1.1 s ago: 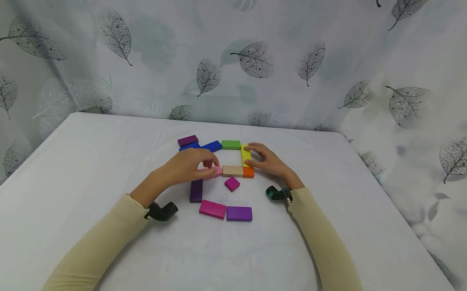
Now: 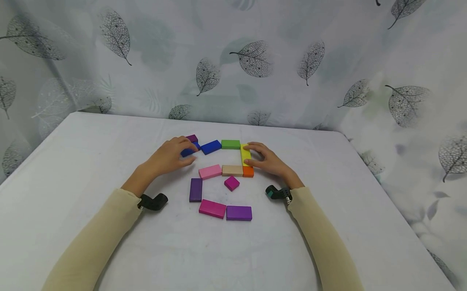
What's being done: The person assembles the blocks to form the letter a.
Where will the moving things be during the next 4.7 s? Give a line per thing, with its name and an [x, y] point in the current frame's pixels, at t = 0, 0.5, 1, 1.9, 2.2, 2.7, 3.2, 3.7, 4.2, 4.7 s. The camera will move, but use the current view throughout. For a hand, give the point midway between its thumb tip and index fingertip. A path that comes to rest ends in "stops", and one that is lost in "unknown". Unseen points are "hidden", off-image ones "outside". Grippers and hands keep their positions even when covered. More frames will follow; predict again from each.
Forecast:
blue rectangular block: [189, 151] [190, 150] [189, 153] [188, 155] [187, 156] [189, 157] [194, 157] [200, 157] [211, 157] [220, 157]
left hand: [196, 156] [193, 156] [192, 157] [192, 158] [192, 158] [193, 159] [197, 159] [204, 159] [214, 159] [223, 161]

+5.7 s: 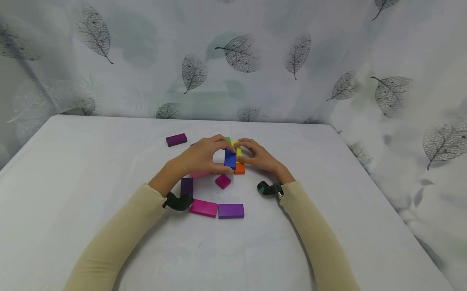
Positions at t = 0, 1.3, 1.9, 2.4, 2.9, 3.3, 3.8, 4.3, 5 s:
blue rectangular block: [231, 160] [242, 174] [238, 184] [238, 185] [241, 184] [243, 183] [243, 183] [247, 181] [247, 181]
left hand: [235, 162] [246, 178] [243, 187] [239, 185] [241, 186] [243, 185] [243, 184] [237, 182] [229, 187]

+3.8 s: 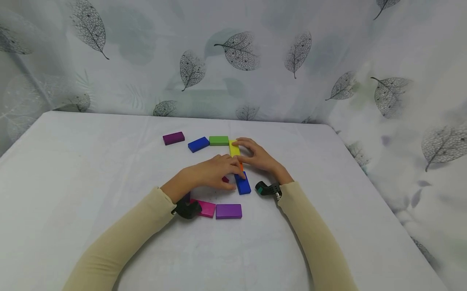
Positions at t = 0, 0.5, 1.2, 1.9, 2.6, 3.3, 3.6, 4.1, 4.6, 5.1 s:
small magenta square block: [225, 179] [225, 179] [223, 183] [224, 186] [233, 186] [245, 193] [246, 196] [245, 197] stops
left hand: [241, 184] [236, 182] [227, 187] [228, 188] [236, 189] [247, 196] [249, 199] [248, 200] stops

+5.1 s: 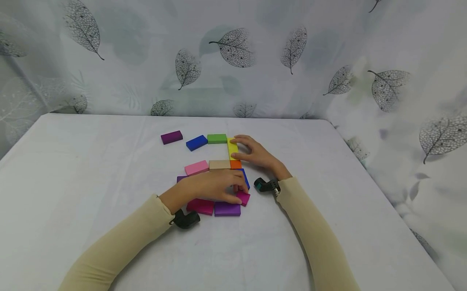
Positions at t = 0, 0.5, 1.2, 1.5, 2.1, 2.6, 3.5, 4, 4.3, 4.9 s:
left hand: [245, 200] [241, 191] [229, 174] [221, 167] [205, 156] [193, 149] [176, 139] stops

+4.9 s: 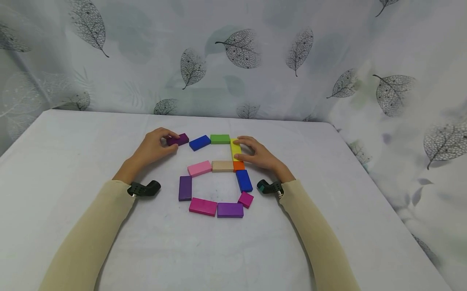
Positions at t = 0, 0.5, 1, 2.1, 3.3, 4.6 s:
plum rectangular block: [177, 141] [179, 139] [183, 138] [199, 137] [218, 146] [245, 171]
left hand: [178, 142] [180, 141] [184, 140] [199, 141] [219, 150] [243, 174]

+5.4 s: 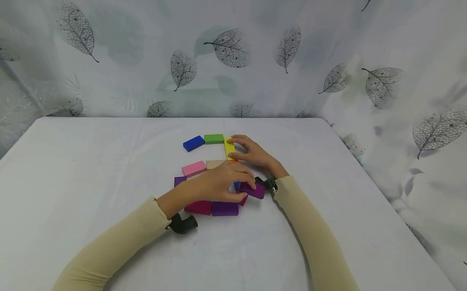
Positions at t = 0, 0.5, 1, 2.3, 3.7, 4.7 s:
plum rectangular block: [252, 190] [258, 205] stops
left hand: [251, 192] [256, 207] [256, 210] [241, 201] [253, 202] [249, 202]

